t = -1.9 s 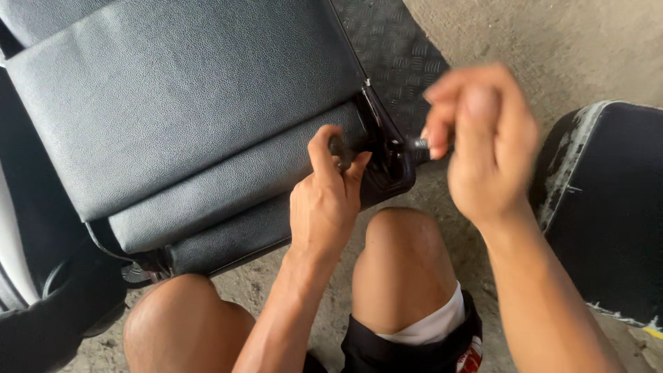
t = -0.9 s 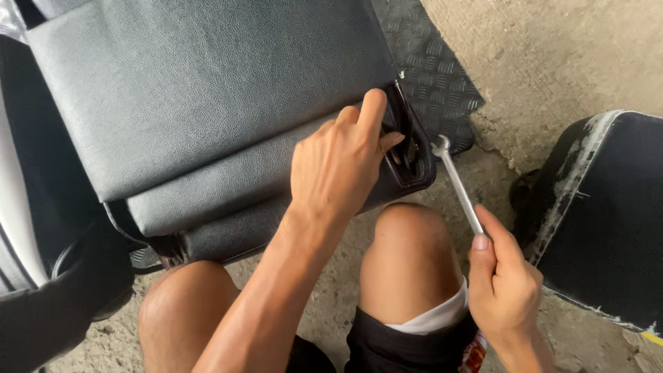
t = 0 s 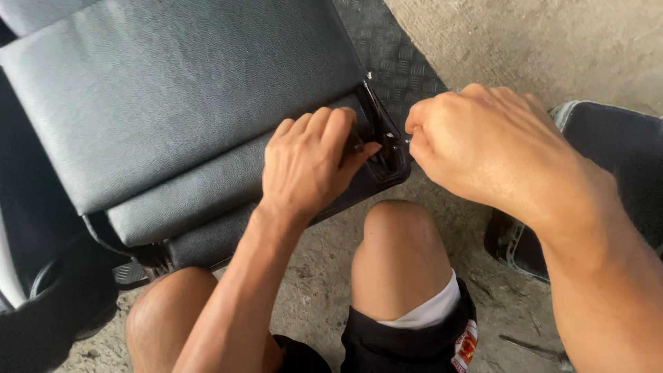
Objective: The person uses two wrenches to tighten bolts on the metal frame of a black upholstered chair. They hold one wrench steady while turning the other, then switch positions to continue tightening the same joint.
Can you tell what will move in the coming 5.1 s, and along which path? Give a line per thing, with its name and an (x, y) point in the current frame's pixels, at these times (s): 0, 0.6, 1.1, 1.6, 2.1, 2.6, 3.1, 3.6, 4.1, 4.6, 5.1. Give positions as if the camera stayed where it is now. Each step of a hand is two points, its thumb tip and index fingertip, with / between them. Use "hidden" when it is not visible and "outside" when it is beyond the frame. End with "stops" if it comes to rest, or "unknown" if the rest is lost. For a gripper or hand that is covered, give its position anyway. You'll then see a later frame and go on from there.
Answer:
silver combination wrench: (408, 141) (424, 181) (432, 165) (415, 136) (397, 105) (425, 181) (429, 192) (426, 174) (415, 169) (467, 242) (423, 200)
dark open-end wrench: (358, 145) (356, 142) (357, 136) (361, 142) (357, 148) (357, 149) (346, 143) (345, 147) (353, 147) (363, 161) (355, 160)
left hand: (377, 148)/(349, 125) (372, 144)/(346, 127) (375, 137)/(347, 120) (377, 140)/(348, 126) (374, 148)/(349, 126) (373, 149)/(348, 130) (368, 140)/(347, 124) (366, 145)/(340, 125) (371, 144)/(353, 122) (362, 156)/(374, 136) (375, 156)/(396, 135)
right hand: (432, 138)/(427, 143) (437, 224)/(441, 183) (450, 183)/(450, 167) (437, 129)/(437, 134) (393, 87)/(399, 80) (468, 225)/(450, 187) (425, 211)/(412, 218) (428, 187)/(403, 176) (406, 190)/(409, 169) (483, 271)/(489, 245) (444, 249)/(438, 209)

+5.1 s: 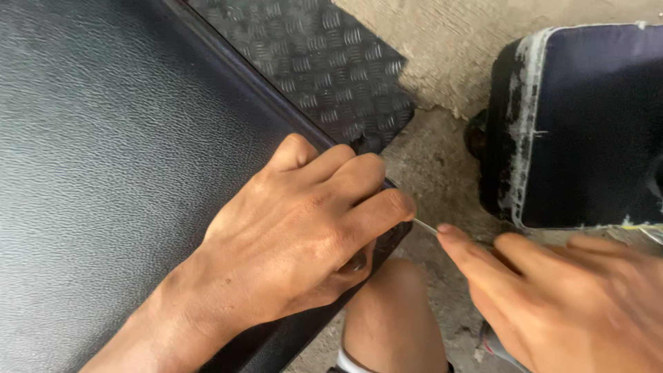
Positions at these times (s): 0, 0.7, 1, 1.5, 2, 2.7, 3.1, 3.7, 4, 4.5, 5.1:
silver combination wrench: (432, 230) (398, 215) (415, 233) (429, 210) (426, 223) (422, 239) (423, 222) (419, 228) (418, 231) (416, 235) (412, 215)
dark open-end wrench: (353, 264) (350, 263) (348, 261) (349, 260) (341, 263) (344, 261) (345, 261) (339, 262) (339, 269) (342, 269) (343, 263)
left hand: (374, 240)/(396, 213) (360, 236)/(362, 230) (362, 234)/(354, 233) (358, 225)/(352, 233) (356, 243)/(350, 240) (363, 233)/(345, 242) (367, 238)/(348, 241) (359, 246)/(354, 235) (356, 255)/(353, 244) (358, 236)/(344, 243) (363, 244)/(349, 241)
right hand: (480, 290)/(453, 237) (463, 279)/(447, 241) (460, 271)/(438, 229) (490, 258)/(480, 232) (508, 157)/(529, 166) (449, 273)/(442, 237) (494, 284)/(476, 243) (528, 109)/(545, 129) (446, 122)/(469, 139) (462, 271)/(440, 230) (487, 282)/(454, 224)

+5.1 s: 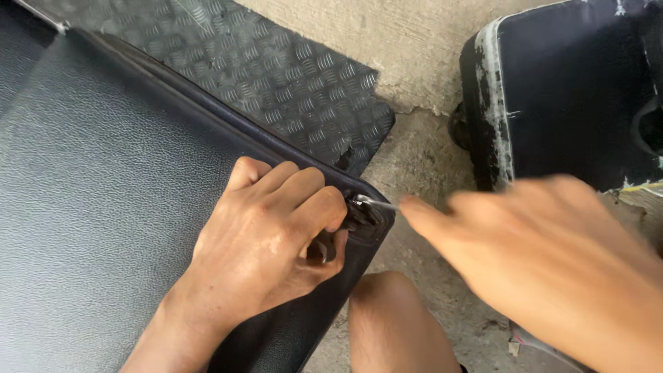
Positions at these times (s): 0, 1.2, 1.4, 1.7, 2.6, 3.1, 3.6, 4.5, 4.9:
silver combination wrench: (391, 206) (393, 214) (397, 218) (403, 207) (448, 208) (354, 195) (352, 199) (392, 199) (408, 208)
dark open-end wrench: (320, 252) (324, 239) (322, 229) (323, 227) (330, 227) (324, 221) (323, 206) (316, 209) (316, 213)
left hand: (338, 234)/(320, 231) (339, 228)/(336, 200) (335, 226)/(327, 213) (331, 223)/(334, 205) (333, 225)/(337, 179) (335, 209)/(312, 182) (333, 198)/(305, 167) (322, 198)/(297, 174) (322, 200)/(299, 176)
right hand: (468, 255)/(430, 208) (412, 234)/(405, 211) (422, 243)/(410, 218) (441, 233)/(431, 212) (462, 232)/(457, 214) (420, 206)/(430, 208) (400, 213)/(408, 213) (456, 226)/(415, 194) (433, 229)/(418, 202)

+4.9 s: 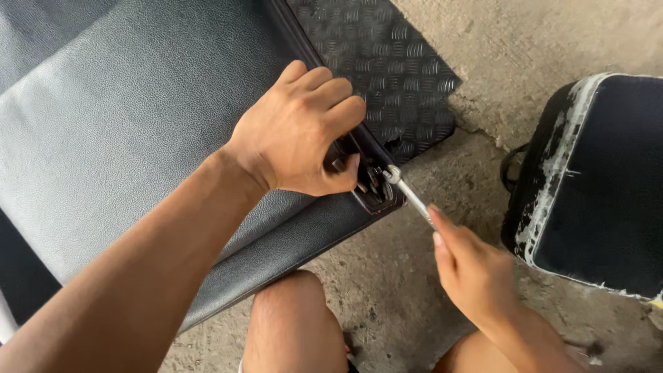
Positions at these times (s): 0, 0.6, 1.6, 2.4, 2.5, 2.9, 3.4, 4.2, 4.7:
silver combination wrench: (421, 207) hidden (415, 192) (391, 149) (388, 147) (394, 152) (388, 153) (393, 144) (391, 143)
dark open-end wrench: (338, 166) (346, 159) (339, 161) (340, 169) (339, 171) (339, 175) (339, 181) (365, 184) (361, 189)
left hand: (348, 159)/(339, 128) (350, 155)/(345, 119) (347, 154)/(332, 134) (350, 157)/(337, 136) (349, 156)/(336, 137) (349, 159)/(330, 141) (351, 161)/(329, 146) (339, 179)/(320, 175) (333, 178)/(320, 180)
right hand: (434, 237)/(431, 206) (417, 127)/(426, 140) (453, 224)/(440, 195) (388, 169)/(380, 152) (386, 171)/(380, 149) (388, 172)/(386, 150) (385, 178)/(382, 160) (394, 166)/(393, 153) (393, 163)/(390, 152)

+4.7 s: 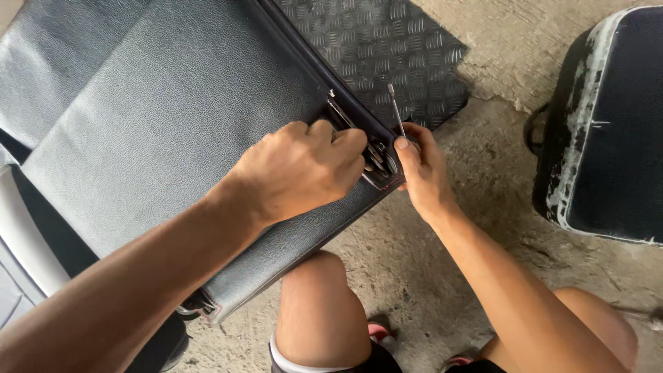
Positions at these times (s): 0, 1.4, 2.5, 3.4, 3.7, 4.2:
silver combination wrench: (399, 120) (386, 127) (402, 119) (400, 118) (401, 117) (432, 138)
dark open-end wrench: (368, 166) (357, 161) (332, 172) (332, 164) (332, 167) (342, 153)
left hand: (339, 158)/(326, 161) (338, 170)/(329, 173) (350, 212)/(320, 202) (356, 153)/(365, 169) (354, 156)/(366, 181) (366, 169)/(361, 148)
right hand: (401, 139)/(400, 130) (392, 152)/(388, 136) (404, 133)/(397, 126) (402, 130)/(387, 130) (402, 132)/(392, 123) (448, 150)/(446, 137)

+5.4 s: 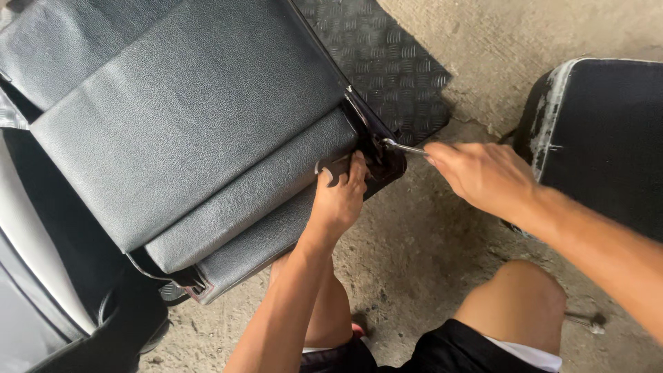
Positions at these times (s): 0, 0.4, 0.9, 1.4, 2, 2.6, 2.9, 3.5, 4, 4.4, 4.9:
silver combination wrench: (415, 151) (404, 159) (407, 151) (403, 146) (412, 136) (413, 120) (422, 125) (418, 123) (423, 122) (416, 119) (412, 121)
dark open-end wrench: (341, 167) (337, 169) (338, 160) (342, 167) (341, 174) (345, 174) (351, 179) (350, 176) stops
left hand: (357, 182)/(356, 157) (354, 189)/(355, 163) (355, 179)/(356, 156) (359, 186)/(357, 159) (359, 194)/(357, 163) (362, 193)/(360, 161) (366, 196)/(364, 166) (367, 194)/(364, 163) (363, 190)/(361, 160) stops
right hand: (433, 163)/(431, 152) (419, 170)/(417, 158) (416, 159)/(418, 152) (408, 143)/(410, 136) (422, 138)/(447, 137) (427, 109)/(456, 94) (437, 124)/(461, 111) (431, 125)/(453, 108) (436, 124)/(461, 110) (425, 120)/(447, 105) (422, 122)/(442, 103)

